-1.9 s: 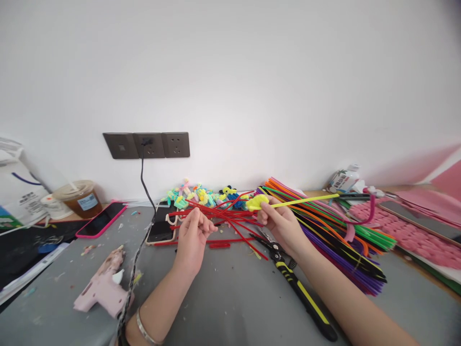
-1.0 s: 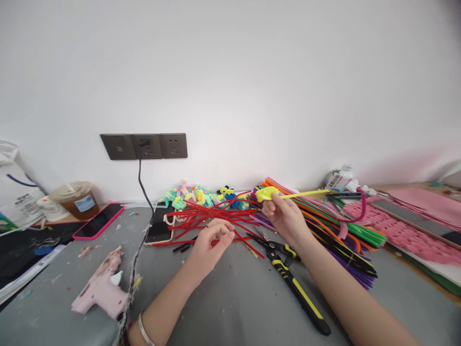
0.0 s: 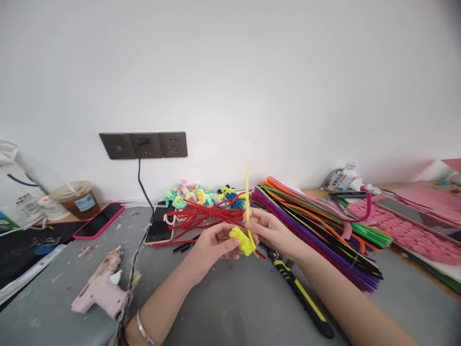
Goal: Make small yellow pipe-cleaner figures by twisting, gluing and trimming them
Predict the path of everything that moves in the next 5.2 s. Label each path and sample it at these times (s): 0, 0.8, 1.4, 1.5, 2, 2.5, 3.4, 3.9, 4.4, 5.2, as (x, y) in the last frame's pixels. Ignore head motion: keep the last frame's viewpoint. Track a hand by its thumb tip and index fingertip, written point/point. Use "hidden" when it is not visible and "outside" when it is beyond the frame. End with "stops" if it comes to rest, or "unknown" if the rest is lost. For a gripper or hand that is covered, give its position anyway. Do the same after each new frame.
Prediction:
yellow wound pipe-cleaner figure: (243, 240) (236, 234) (234, 237) (234, 238) (236, 238) (228, 228) (221, 225) (234, 238) (229, 231) (221, 227)
yellow pipe cleaner: (247, 202) (279, 205) (278, 204) (279, 204) (267, 205) (277, 223) (259, 244) (253, 213) (256, 218) (243, 234)
left hand: (241, 239)/(239, 232) (237, 234)/(236, 225) (242, 244)/(235, 230) (243, 245)/(235, 230) (241, 244)/(236, 230) (233, 234)/(228, 223) (225, 230)/(220, 221) (240, 247)/(234, 234) (236, 237)/(229, 225) (228, 232)/(220, 227)
right hand: (247, 221)/(247, 223) (243, 229)/(249, 229) (239, 234)/(246, 233) (239, 235)/(246, 234) (249, 220)/(252, 222) (240, 228)/(245, 231) (232, 241)/(233, 242) (243, 221)/(244, 223) (242, 222)/(247, 229) (236, 233)/(239, 241)

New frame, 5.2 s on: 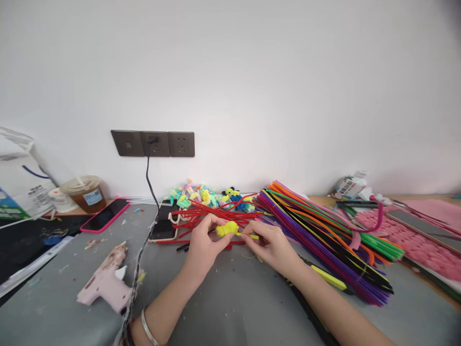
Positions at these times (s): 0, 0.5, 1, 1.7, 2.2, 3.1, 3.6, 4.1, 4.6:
yellow wound pipe-cleaner figure: (227, 229) (236, 241) (237, 240) (231, 232) (232, 233) (236, 225) (236, 228) (232, 232) (232, 234)
yellow pipe cleaner: (249, 236) (249, 236) (248, 242) (240, 232) (240, 233) (241, 226) (238, 226) (242, 232) (252, 222)
left hand: (233, 234)/(225, 229) (243, 250)/(234, 239) (244, 248)/(234, 237) (239, 237)/(229, 230) (240, 238)/(229, 230) (238, 235)/(231, 224) (237, 233)/(231, 225) (237, 234)/(231, 229) (230, 221)/(227, 236)
right hand: (242, 236)/(244, 244) (247, 233)/(253, 235) (245, 230)/(249, 232) (236, 242)/(238, 229) (237, 246)/(239, 233) (245, 230)/(248, 228) (243, 227)/(237, 232) (243, 227)/(238, 229) (248, 222)/(248, 225)

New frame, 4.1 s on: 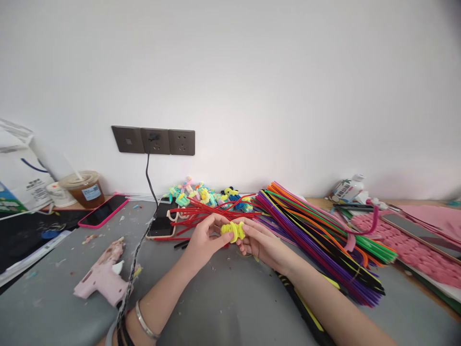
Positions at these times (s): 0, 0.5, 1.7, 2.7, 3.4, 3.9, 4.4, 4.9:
yellow wound pipe-cleaner figure: (230, 231) (230, 232) (249, 207) (241, 258) (241, 261) (240, 259) (234, 237) (224, 222)
yellow pipe cleaner: (239, 231) (249, 222) (241, 215) (246, 209) stops
yellow pipe cleaner: hidden hidden hidden hidden hidden (284, 188) (284, 216) (285, 257)
left hand: (235, 233)/(229, 228) (228, 219)/(225, 234) (222, 215)/(227, 219) (250, 259)/(241, 253) (250, 266)/(242, 258) (248, 261)/(239, 254) (239, 235)/(229, 229) (224, 217)/(222, 212)
right hand: (241, 226)/(235, 228) (246, 221)/(245, 224) (248, 216)/(251, 219) (270, 210)/(266, 213) (278, 196)/(276, 199) (290, 160)/(295, 166) unknown

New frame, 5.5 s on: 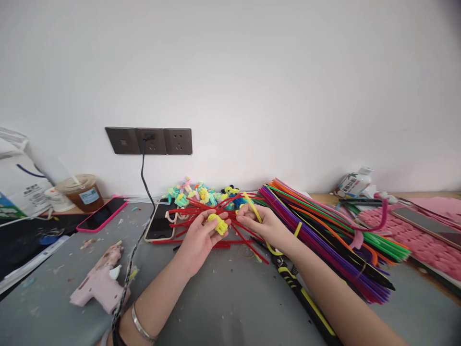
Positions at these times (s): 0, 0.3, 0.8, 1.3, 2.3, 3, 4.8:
yellow wound pipe-cleaner figure: (218, 224) (219, 222) (220, 222) (225, 222) (228, 223) (229, 226) (230, 229)
yellow pipe cleaner: (272, 249) (273, 249) (294, 234) (296, 234) (297, 233) (298, 232) (223, 230)
left hand: (219, 219)/(214, 214) (218, 221)/(215, 212) (217, 220)/(219, 206) (223, 222)/(225, 207) (231, 230)/(229, 211) (232, 234)/(227, 217) (226, 230)/(220, 228)
right hand: (237, 215)/(240, 221) (249, 203)/(250, 221) (231, 228)/(238, 232) (232, 222)/(240, 229) (234, 226)/(243, 231) (237, 229)/(243, 231) (144, 275)/(139, 276)

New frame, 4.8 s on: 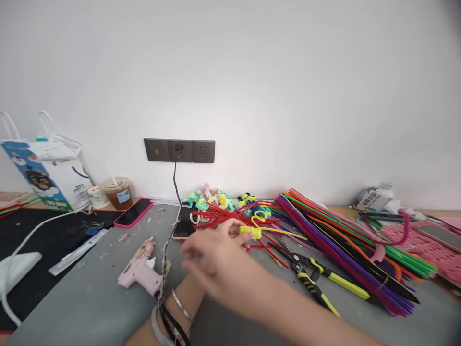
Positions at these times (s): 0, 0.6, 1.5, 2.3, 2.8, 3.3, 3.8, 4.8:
yellow wound pipe-cleaner figure: (250, 233) (245, 229) hidden (222, 204) (224, 205) (225, 205) (225, 205) hidden
pink hot glue gun: (140, 269) (137, 267) (253, 214) (273, 217) (271, 220) (270, 221) (270, 221) (198, 243)
right hand: (189, 261)/(184, 261) (140, 273)/(151, 255) (251, 230)/(242, 241) (279, 219)/(258, 228) (275, 223)/(258, 235) (272, 224)/(264, 244) (272, 223)/(264, 245) (195, 276)/(192, 256)

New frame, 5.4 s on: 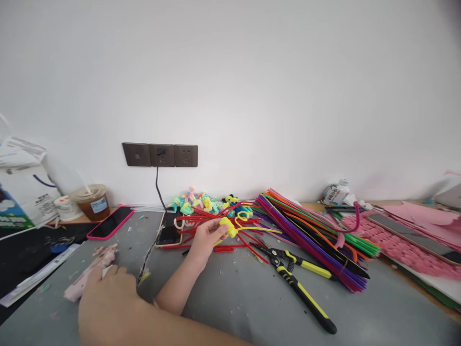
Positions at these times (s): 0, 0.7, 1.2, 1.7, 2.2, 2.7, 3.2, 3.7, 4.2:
yellow wound pipe-cleaner figure: (228, 227) (207, 209) (202, 207) (217, 217) (218, 218) (225, 223) (228, 227) stops
yellow pipe cleaner: (249, 228) (222, 240) (240, 222) (256, 203) (241, 217) (247, 214) stops
pink hot glue gun: (91, 274) (105, 276) stops
left hand: (231, 224)/(229, 222) (208, 209)/(204, 209) (202, 205)/(200, 206) (215, 211)/(216, 212) (216, 213)/(220, 212) (222, 217)/(226, 211) (225, 221)/(228, 213) stops
right hand: (78, 333)/(101, 272) (229, 235)/(223, 240) (229, 222)/(228, 226) (262, 206)/(259, 210) (244, 216)/(243, 224) (237, 222)/(243, 234) (238, 223)/(247, 235) (237, 224)/(242, 232) (236, 229)/(240, 234)

